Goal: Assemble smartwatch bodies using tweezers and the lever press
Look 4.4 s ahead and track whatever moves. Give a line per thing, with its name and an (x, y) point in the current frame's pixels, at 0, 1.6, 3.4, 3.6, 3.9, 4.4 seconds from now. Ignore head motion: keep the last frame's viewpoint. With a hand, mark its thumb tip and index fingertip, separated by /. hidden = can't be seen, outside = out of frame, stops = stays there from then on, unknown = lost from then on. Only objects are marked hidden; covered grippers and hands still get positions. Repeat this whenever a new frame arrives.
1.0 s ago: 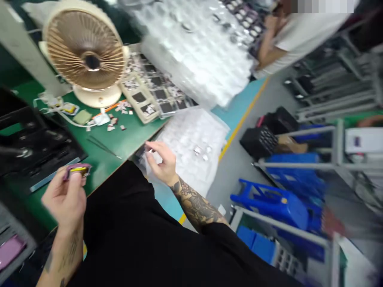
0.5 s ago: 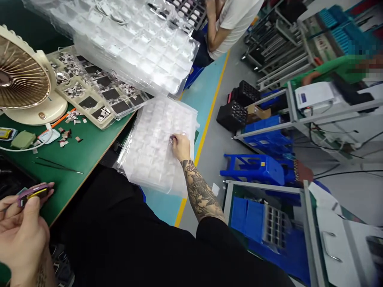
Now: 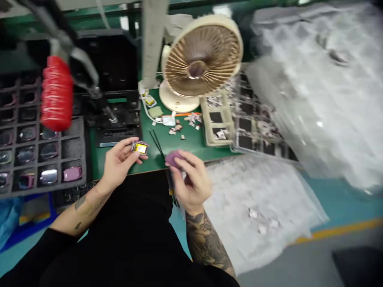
purple smartwatch body: (140, 148) (113, 162) (75, 152) (72, 151) stops
purple watch back cover: (174, 159) (113, 160) (75, 151) stops
purple smartwatch body: hidden (65, 112) (65, 112) (73, 112) (55, 105) (127, 147)
black tweezers: (157, 143) (157, 143) (157, 143) (157, 143) (161, 149) (171, 165)
press lever with red handle: (57, 94) hidden (90, 81) (94, 92) stops
left hand: (141, 151)/(139, 139) (115, 169)/(109, 155) (63, 140)/(71, 136) (74, 115)/(78, 113) (65, 109)/(65, 106) (134, 148)/(135, 146)
right hand: (177, 167)/(177, 158) (58, 101)/(83, 73) (62, 109)/(72, 98) (102, 131)/(102, 109) (153, 146)/(151, 132) (155, 155)/(153, 148)

